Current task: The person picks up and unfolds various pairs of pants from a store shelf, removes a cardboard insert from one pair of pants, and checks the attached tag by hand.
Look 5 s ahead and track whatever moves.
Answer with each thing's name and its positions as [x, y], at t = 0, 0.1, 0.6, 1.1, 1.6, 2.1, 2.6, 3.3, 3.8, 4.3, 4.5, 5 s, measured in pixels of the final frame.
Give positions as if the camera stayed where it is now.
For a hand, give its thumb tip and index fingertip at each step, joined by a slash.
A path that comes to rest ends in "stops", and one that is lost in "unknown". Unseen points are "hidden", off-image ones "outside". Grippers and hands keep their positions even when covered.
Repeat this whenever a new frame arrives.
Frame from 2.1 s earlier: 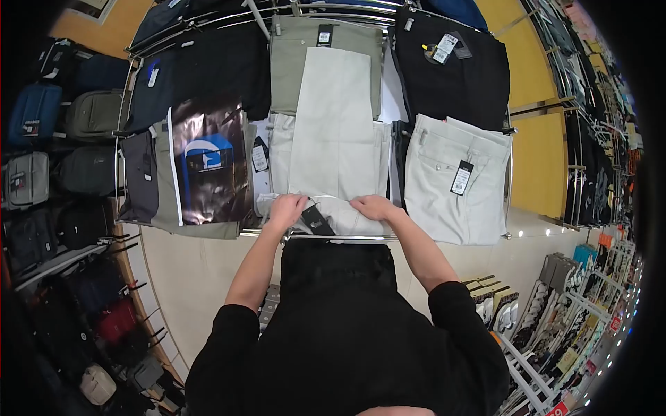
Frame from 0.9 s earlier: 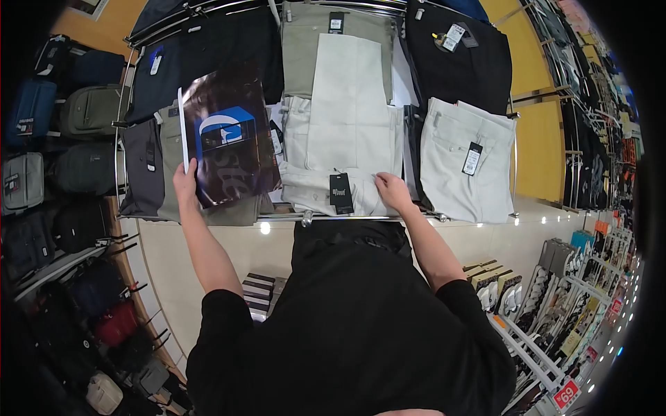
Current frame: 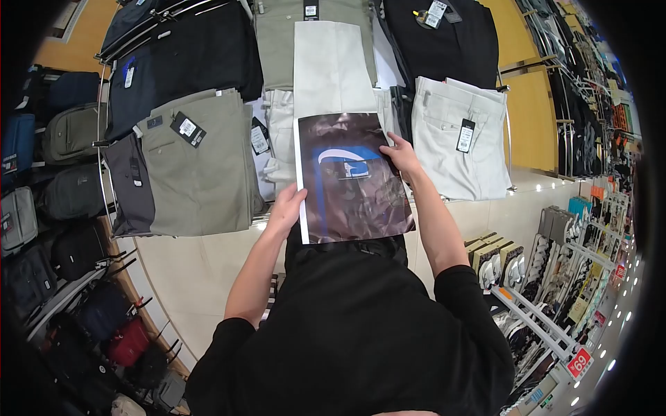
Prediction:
light beige pants with black tag: [331, 88] [331, 88] [331, 88] [331, 88] [332, 87] [332, 90] [336, 81] [347, 161] [345, 163] [342, 169] [344, 169] [342, 142]
glossy dark cardboard sheet with blue print: [352, 177] [351, 177] [350, 179] [349, 176] [346, 171] [346, 171] [346, 171] [346, 171] [346, 171] [352, 237] [354, 236] [356, 204]
left hand: [305, 189]/[311, 184] [302, 190]/[307, 185] [310, 131]/[308, 121] [306, 125]/[308, 119] [304, 86]/[295, 69] [304, 62]/[293, 61] [308, 47]/[309, 44] [313, 198]/[319, 192] [292, 131]/[286, 124] [305, 121]/[294, 123] [310, 127]/[305, 125] [307, 112]/[307, 110]
right hand: [382, 148]/[388, 134] [381, 151]/[385, 136] [381, 154]/[381, 136] [379, 131]/[383, 122] [361, 85]/[372, 73] [350, 54]/[350, 56] [352, 33]/[349, 33] [401, 187]/[384, 186] [389, 128]/[388, 129] [372, 116]/[375, 119] [373, 118]/[375, 119] [376, 108]/[371, 110]

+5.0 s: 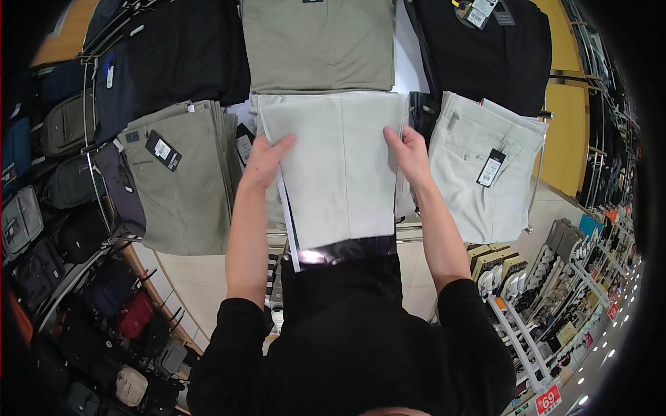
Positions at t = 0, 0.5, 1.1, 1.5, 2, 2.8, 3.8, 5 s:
light beige pants with black tag: [337, 172] [334, 110] [330, 114] [329, 122] [329, 132] [329, 146] [332, 158] [325, 168]
glossy dark cardboard sheet with blue print: [343, 252] [341, 183] [333, 183] [331, 181] [327, 179] [373, 150] [294, 173] [294, 173]
left hand: [294, 136]/[296, 129] [294, 67]/[293, 67] [295, 85]/[287, 82] [293, 82]/[288, 81] [294, 80]/[287, 78] [286, 92]/[271, 81] [279, 232]/[284, 194] [270, 165]/[273, 151]
right hand: [385, 131]/[380, 131] [377, 62]/[376, 67] [388, 141]/[384, 131] [381, 235]/[373, 222] [389, 251]/[370, 241] [380, 224]/[374, 221] [400, 258]/[390, 244] [400, 240]/[400, 232]

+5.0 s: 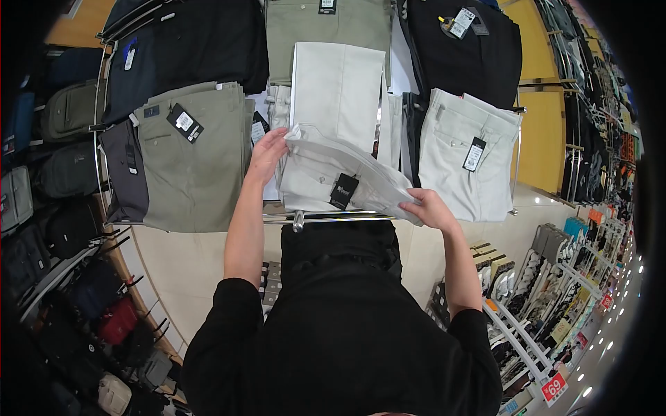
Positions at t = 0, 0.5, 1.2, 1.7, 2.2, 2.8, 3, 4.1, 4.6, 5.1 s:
light beige pants with black tag: [336, 146] [337, 139] [339, 139] [344, 152] [334, 185] [337, 132] [336, 120] [333, 102] stops
left hand: [287, 141]/[289, 132] [311, 125]/[312, 124] [323, 122]/[319, 119] [263, 201]/[267, 194] [237, 244]/[247, 251] [255, 56]/[265, 60] [273, 38]/[278, 43] [273, 41]/[274, 44] [327, 54]/[324, 40] [325, 52]/[323, 40]
right hand: [404, 206]/[402, 200] [407, 193]/[406, 182] [416, 202]/[420, 186] [416, 228]/[416, 220] [400, 262]/[396, 250] [414, 92]/[410, 92] [400, 67]/[398, 71] [389, 61]/[389, 64] [356, 50]/[361, 46] [354, 44]/[362, 54]

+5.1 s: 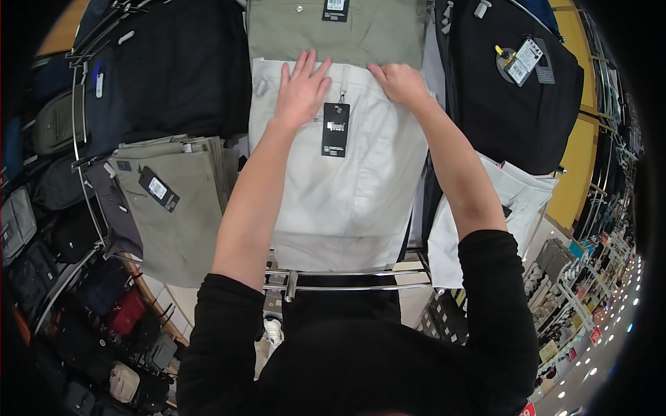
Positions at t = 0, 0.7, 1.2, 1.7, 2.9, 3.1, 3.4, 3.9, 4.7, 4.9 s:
light beige pants with black tag: [336, 151] [334, 160] [340, 169] [337, 165] [339, 161] [339, 161] [338, 159] stops
left hand: [328, 81]/[327, 60] [274, 197]/[251, 189] [284, 206]/[275, 194] [270, 210]/[254, 200] [282, 217]/[276, 213] [279, 213]/[272, 207] [282, 213]/[275, 205] [284, 191]/[279, 179] [288, 204]/[282, 190] [290, 213]/[284, 199]
right hand: [371, 68]/[382, 79] [418, 110]/[438, 102] [393, 212]/[403, 213] [398, 215]/[409, 218] [392, 206]/[394, 198] [394, 207]/[397, 201] [398, 194]/[396, 188] [413, 136]/[409, 130] [384, 82]/[392, 65] [361, 83]/[375, 73]

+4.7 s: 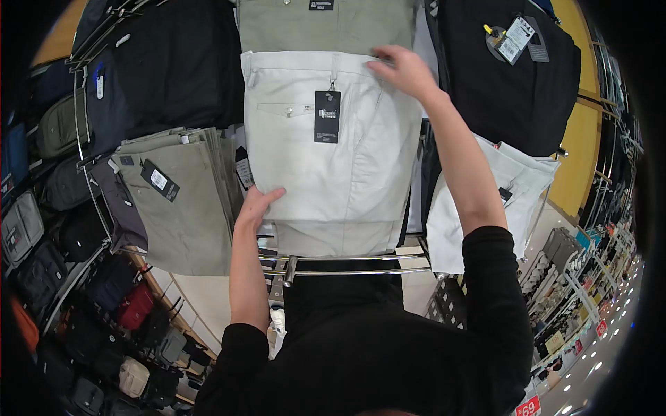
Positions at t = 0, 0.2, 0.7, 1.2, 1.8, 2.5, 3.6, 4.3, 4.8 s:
light beige pants with black tag: [331, 137] [331, 139] [330, 141] [325, 169] [326, 178] [327, 180] [322, 172] [324, 177] [324, 178]
left hand: [284, 190]/[279, 177] [287, 199]/[282, 186] [286, 201]/[282, 191] [279, 232]/[279, 220] [280, 233]/[272, 221] [281, 205]/[276, 196] [268, 199]/[267, 195] [303, 231]/[295, 201] [304, 247]/[299, 238]
right hand: [372, 66]/[381, 50] [349, 68]/[364, 58] [346, 70]/[368, 68] [341, 94]/[357, 90] [335, 115]/[345, 112] [349, 123]/[356, 105] [395, 198]/[399, 199] [349, 239]/[350, 212] [341, 250]/[348, 243]

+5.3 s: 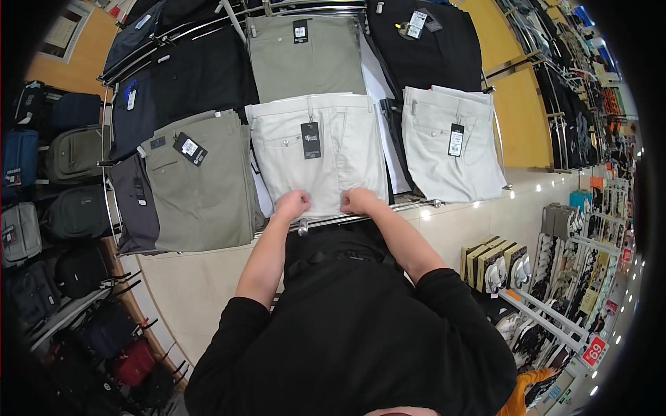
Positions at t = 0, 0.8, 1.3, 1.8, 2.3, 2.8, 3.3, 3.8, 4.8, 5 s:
left hand: [308, 207]/[305, 204] [302, 192]/[301, 195] [391, 175]/[382, 170] [432, 176]/[414, 172] [438, 180]/[422, 175] [435, 176]/[421, 176] [427, 165]/[411, 166] [439, 170]/[425, 167] [440, 147]/[428, 149] [437, 143]/[426, 147]
right hand: [343, 211]/[347, 206] [343, 208]/[345, 207] [411, 194]/[403, 189] [489, 165]/[493, 160] [484, 162]/[488, 159] [485, 162]/[487, 161] [483, 163]/[484, 162] [491, 164]/[490, 162] [481, 122]/[479, 115] [483, 116]/[477, 115]

